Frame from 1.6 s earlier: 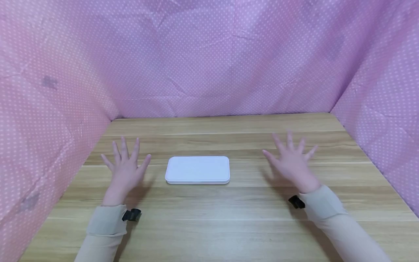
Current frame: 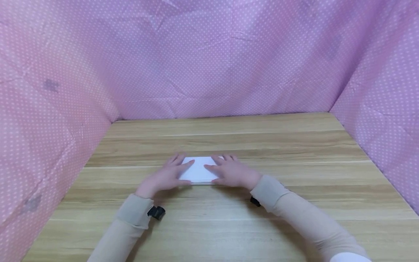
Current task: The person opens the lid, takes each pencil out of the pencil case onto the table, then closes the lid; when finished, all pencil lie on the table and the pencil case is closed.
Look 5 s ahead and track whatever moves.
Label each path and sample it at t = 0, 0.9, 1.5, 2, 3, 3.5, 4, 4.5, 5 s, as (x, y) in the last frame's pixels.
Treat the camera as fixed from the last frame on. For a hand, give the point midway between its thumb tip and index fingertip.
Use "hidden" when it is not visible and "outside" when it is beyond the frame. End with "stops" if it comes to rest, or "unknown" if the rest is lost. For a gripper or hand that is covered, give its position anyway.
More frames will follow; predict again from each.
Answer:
white pencil case: (198, 170) (199, 170) (198, 170) (199, 169) (198, 169) (199, 169) (199, 168) (200, 161) (199, 159)
left hand: (191, 172) (191, 174) (191, 175) (191, 175) (191, 173) (186, 172) (186, 167) (182, 165) (179, 165)
right hand: (206, 175) (207, 176) (207, 176) (207, 176) (207, 174) (209, 170) (210, 158) (217, 139) (221, 136)

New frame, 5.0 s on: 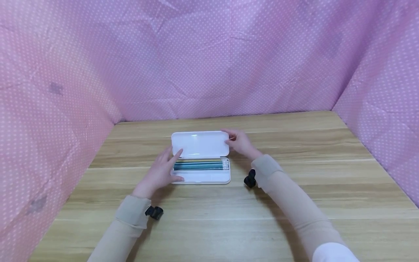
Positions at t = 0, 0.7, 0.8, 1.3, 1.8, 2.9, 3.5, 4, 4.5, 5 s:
teal striped pencil: hidden hidden hidden hidden hidden hidden hidden hidden (200, 153) (211, 146)
right hand: (222, 136) (224, 138) (224, 138) (222, 134) (207, 149) (203, 167) (203, 167) (203, 165) (201, 156) (215, 148)

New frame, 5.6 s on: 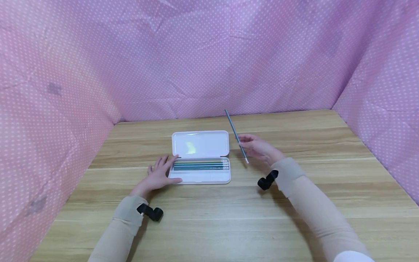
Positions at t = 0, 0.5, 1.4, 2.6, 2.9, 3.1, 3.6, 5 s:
teal striped pencil: (237, 137) (248, 145) (245, 152) stops
right hand: (236, 142) (247, 148) (245, 155) (244, 155) (243, 154) (240, 150) (229, 152) (203, 163)

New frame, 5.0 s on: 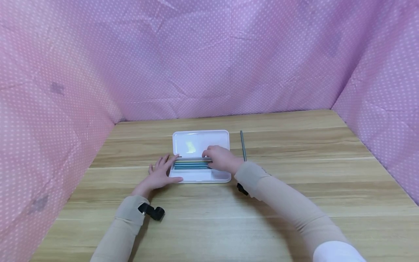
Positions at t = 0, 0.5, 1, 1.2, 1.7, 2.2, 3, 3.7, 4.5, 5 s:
teal striped pencil: hidden hidden hidden hidden (201, 161) (200, 160) (231, 146) (251, 146) (253, 150) (251, 151)
right hand: (204, 163) (202, 166) (202, 167) (202, 167) (201, 165) (201, 165) (229, 148) (249, 146) (253, 153) (250, 152)

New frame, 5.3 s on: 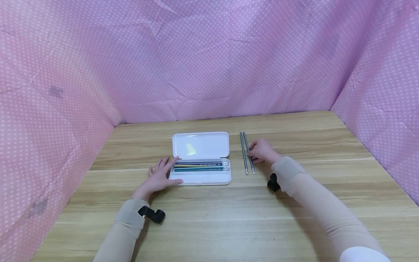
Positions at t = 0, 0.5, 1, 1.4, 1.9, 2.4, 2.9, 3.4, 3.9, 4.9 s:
teal striped pencil: hidden hidden hidden hidden hidden hidden hidden hidden (201, 165) (202, 153)
right hand: (248, 153) (247, 153) (246, 151) (234, 152) (215, 158) (204, 164) (205, 167) (206, 169) (205, 169) (210, 158)

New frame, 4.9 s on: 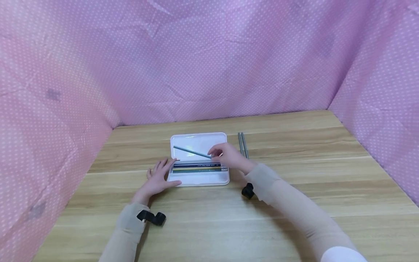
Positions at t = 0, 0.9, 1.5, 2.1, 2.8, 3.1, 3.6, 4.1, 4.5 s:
teal striped pencil: (200, 154) (236, 148) (251, 149) (253, 151) stops
right hand: (208, 159) (235, 151) (250, 151) (252, 154) stops

